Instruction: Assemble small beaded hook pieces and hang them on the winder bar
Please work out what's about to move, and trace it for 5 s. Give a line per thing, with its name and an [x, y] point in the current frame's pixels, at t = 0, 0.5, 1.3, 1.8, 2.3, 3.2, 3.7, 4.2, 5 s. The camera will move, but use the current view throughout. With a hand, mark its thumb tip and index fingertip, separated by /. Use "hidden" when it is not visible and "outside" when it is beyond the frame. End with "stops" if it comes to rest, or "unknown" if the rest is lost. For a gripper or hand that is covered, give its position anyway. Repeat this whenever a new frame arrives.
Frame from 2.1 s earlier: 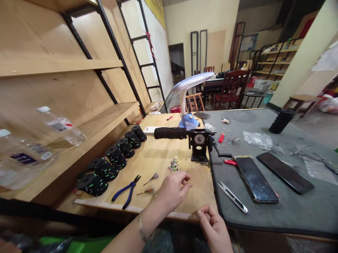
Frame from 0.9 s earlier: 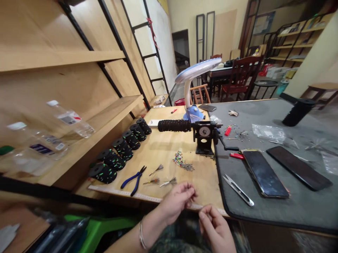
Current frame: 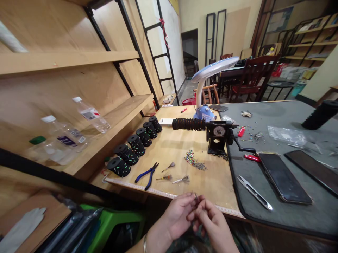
small beaded metal piece: [196, 199] [197, 197] [198, 197] [191, 200] [189, 195] [189, 191] stops
left hand: [197, 194]/[197, 196] [199, 194]/[199, 198] [198, 196]/[199, 198] [189, 187]/[188, 195] [175, 184]/[171, 187] [163, 174]/[160, 180] [173, 200]/[176, 211] [175, 213]/[178, 221] [162, 173]/[165, 174]
right hand: [194, 206]/[197, 215] [195, 205]/[197, 214] [197, 199]/[196, 205] [190, 201]/[190, 209] [190, 195]/[188, 200] [201, 181]/[198, 182] [203, 201]/[196, 188] [180, 221]/[180, 230] [197, 210]/[199, 220]

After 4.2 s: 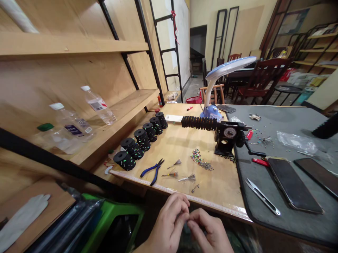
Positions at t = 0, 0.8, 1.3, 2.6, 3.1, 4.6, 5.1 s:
white-stemmed hook bundle: [188, 179] [188, 179] [192, 177] [196, 219] stops
left hand: [186, 212]/[189, 220] [171, 170]/[174, 172] [188, 180]/[194, 175] [201, 223]/[194, 228] [200, 217]/[195, 224] [192, 220]/[196, 222] [193, 221]/[198, 225]
right hand: [189, 220]/[189, 228] [206, 210]/[206, 220] [206, 211]/[205, 221] [199, 217]/[200, 226] [199, 218]/[200, 227] [197, 219]/[200, 230] [199, 216]/[200, 225]

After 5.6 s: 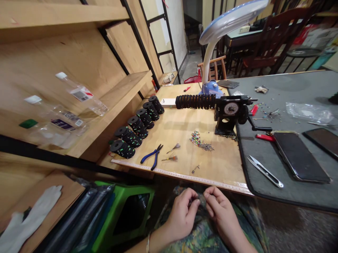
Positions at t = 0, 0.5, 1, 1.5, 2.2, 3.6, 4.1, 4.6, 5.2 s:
white-stemmed hook bundle: [198, 197] [197, 199] [197, 199] [196, 200] [195, 198] [183, 181] [188, 192] [192, 193] [190, 191]
left hand: [197, 200]/[198, 204] [199, 202]/[198, 205] [201, 205]/[199, 204] [202, 208]/[199, 207] [203, 205]/[199, 202] [191, 181]/[190, 186] [198, 192]/[197, 196] [200, 192]/[197, 197] [194, 193]/[193, 196]
right hand: [204, 190]/[206, 196] [204, 191]/[206, 199] [204, 192]/[207, 199] [204, 191]/[206, 199] [204, 191]/[206, 199] [201, 204]/[205, 211] [203, 198]/[205, 205] [200, 197]/[197, 189] [201, 191]/[203, 199]

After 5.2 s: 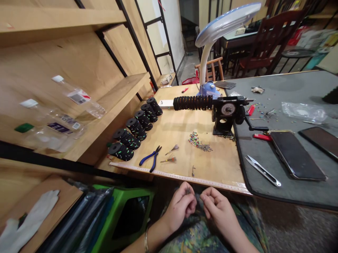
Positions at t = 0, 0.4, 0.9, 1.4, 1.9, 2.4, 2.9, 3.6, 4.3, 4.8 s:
white-stemmed hook bundle: [189, 193] [191, 193] [194, 196] [192, 194] [193, 194] [194, 195] [194, 198] stops
left hand: [194, 194]/[193, 197] [196, 195]/[195, 202] [198, 197]/[197, 205] [197, 193]/[196, 199] [196, 194]/[197, 198] [196, 197]/[198, 200] [196, 199]/[197, 203] [200, 201]/[201, 203] stops
right hand: [200, 192]/[203, 200] [200, 194]/[203, 201] [199, 194]/[200, 200] [198, 194]/[201, 203] [196, 197]/[200, 208] [198, 195]/[201, 203] [199, 193]/[201, 199] [203, 190]/[205, 196] [206, 189]/[206, 196] [206, 191]/[208, 196]

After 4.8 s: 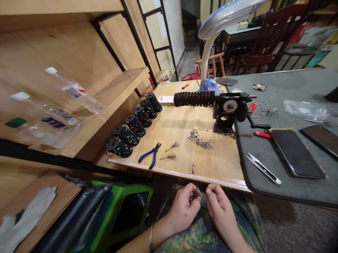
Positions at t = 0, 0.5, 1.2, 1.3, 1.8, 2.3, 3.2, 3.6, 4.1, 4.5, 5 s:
white-stemmed hook bundle: [195, 195] [191, 190] [186, 179] [183, 177] [191, 185] [191, 184] [190, 196] [190, 196] [223, 160] [231, 162] [231, 162]
brown-stemmed hook bundle: [173, 146] [173, 146] [173, 146] [173, 146] [173, 146] [173, 146] [173, 146] [173, 146] [173, 146] [176, 146] [182, 145]
left hand: [199, 198]/[200, 199] [197, 188]/[199, 191] [191, 176]/[194, 179] [186, 171]/[189, 175] [197, 183]/[199, 184] [200, 181]/[195, 186] [194, 199]/[191, 204] [192, 196]/[190, 201] [225, 167]/[229, 160] [181, 143]/[182, 140] [184, 149]/[182, 150]
right hand: [206, 188]/[208, 193] [199, 195]/[200, 198] [198, 198]/[203, 209] [199, 197]/[204, 208] [203, 189]/[203, 196] [204, 187]/[200, 191] [196, 199]/[192, 196] [197, 201]/[197, 209] [201, 196]/[204, 200] unknown

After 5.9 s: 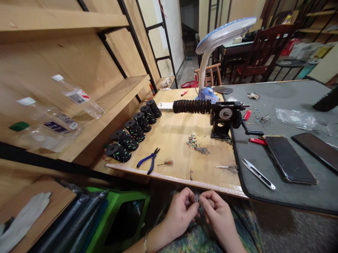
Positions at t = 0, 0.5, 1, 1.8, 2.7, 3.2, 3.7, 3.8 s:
brown-stemmed hook bundle: [196, 198] [194, 197] [187, 196] [187, 195] [190, 201] [189, 199] [180, 200] [171, 196]
left hand: [201, 202]/[195, 204] [202, 200]/[196, 198] [198, 197]/[195, 201] [197, 195]/[194, 200] [196, 202]/[198, 205] [196, 202]/[197, 205] [190, 204]/[188, 208] [186, 205]/[181, 208]
right hand: [199, 195]/[200, 201] [201, 194]/[202, 201] [200, 198]/[202, 208] [196, 200]/[201, 210] [201, 195]/[201, 202] [203, 193]/[203, 203] [192, 204]/[195, 215] [190, 204]/[192, 215]

